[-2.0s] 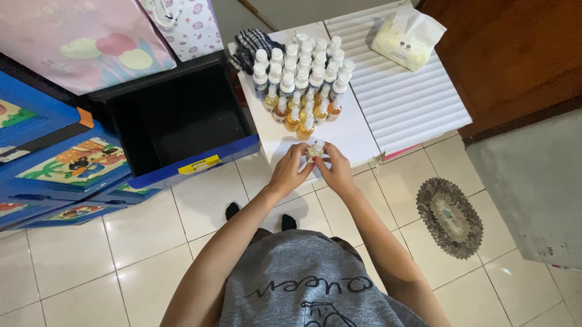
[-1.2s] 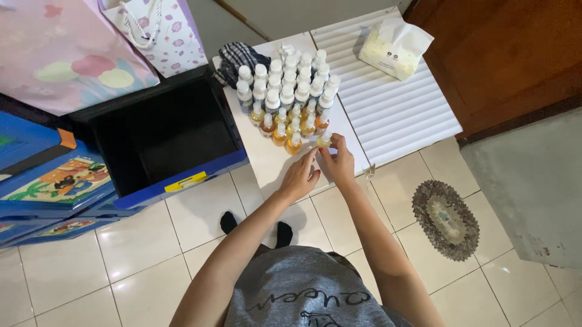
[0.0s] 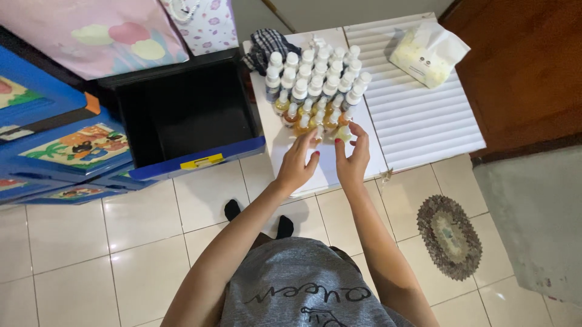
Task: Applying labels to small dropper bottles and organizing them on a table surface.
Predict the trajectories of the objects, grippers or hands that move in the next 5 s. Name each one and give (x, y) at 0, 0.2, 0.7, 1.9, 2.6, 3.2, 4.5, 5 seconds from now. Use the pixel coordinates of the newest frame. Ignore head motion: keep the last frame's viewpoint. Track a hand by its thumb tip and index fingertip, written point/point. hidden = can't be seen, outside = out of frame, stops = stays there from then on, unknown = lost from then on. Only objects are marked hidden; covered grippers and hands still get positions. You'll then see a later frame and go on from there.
amber dropper bottle: hidden hidden hidden hidden hidden hidden (205, 163) (202, 148)
left hand: (317, 154)/(314, 128) (301, 149)/(298, 123) (257, 142)/(248, 118) (173, 134)/(166, 118) (192, 164)/(190, 153) (204, 187)/(206, 188) (200, 165)/(196, 158) (198, 149)/(188, 136)
right hand: (339, 140)/(350, 125) (326, 135)/(335, 120) (281, 124)/(288, 108) (207, 119)/(204, 108) (213, 152)/(207, 146) (216, 181)/(222, 185) (204, 170)/(211, 160) (204, 156)/(207, 151)

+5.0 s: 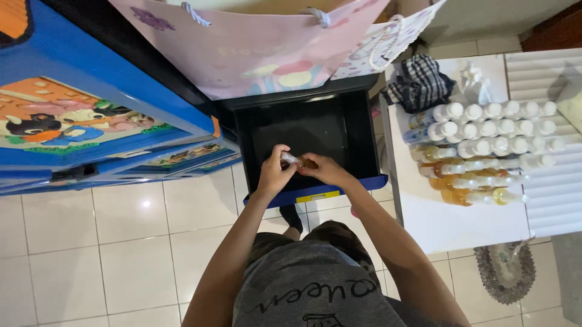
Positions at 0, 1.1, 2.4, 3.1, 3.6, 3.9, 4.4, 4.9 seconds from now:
amber dropper bottle: (298, 163) (347, 172) (449, 216) (461, 213) (466, 200) (460, 196) stops
left hand: (296, 163)/(287, 148) (341, 176)/(340, 155) (420, 207)/(423, 190) (423, 215)/(430, 198) (420, 211)/(439, 192) (420, 205)/(440, 181) (417, 209)/(433, 189) (391, 209)/(404, 193)
right hand: (299, 171)/(299, 163) (340, 175)/(339, 155) (418, 207)/(430, 188) (434, 202)/(444, 191) (439, 197)/(449, 194) (440, 200)/(447, 185) (440, 207)/(446, 192) (417, 204)/(417, 192)

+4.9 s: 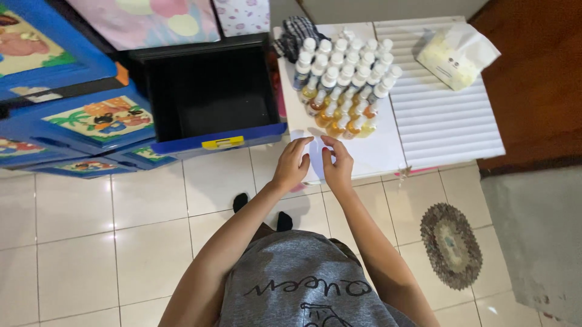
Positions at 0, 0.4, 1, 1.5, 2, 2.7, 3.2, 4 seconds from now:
black drawer with blue front: (215, 98) (215, 98) (215, 98) (217, 112) (225, 120) (222, 115) (222, 116) (210, 124)
left hand: (305, 156)/(312, 138) (267, 149)/(268, 131) (204, 124)/(198, 108) (183, 130)/(169, 113) (185, 134)/(170, 121) (183, 134)/(168, 121) (186, 137)/(170, 123) (223, 114)/(214, 92)
right hand: (326, 148)/(323, 136) (294, 138)/(291, 127) (260, 114)/(256, 99) (269, 121)/(263, 101) (276, 125)/(278, 109) (275, 123)/(278, 108) (274, 126)/(277, 111) (266, 102)/(262, 76)

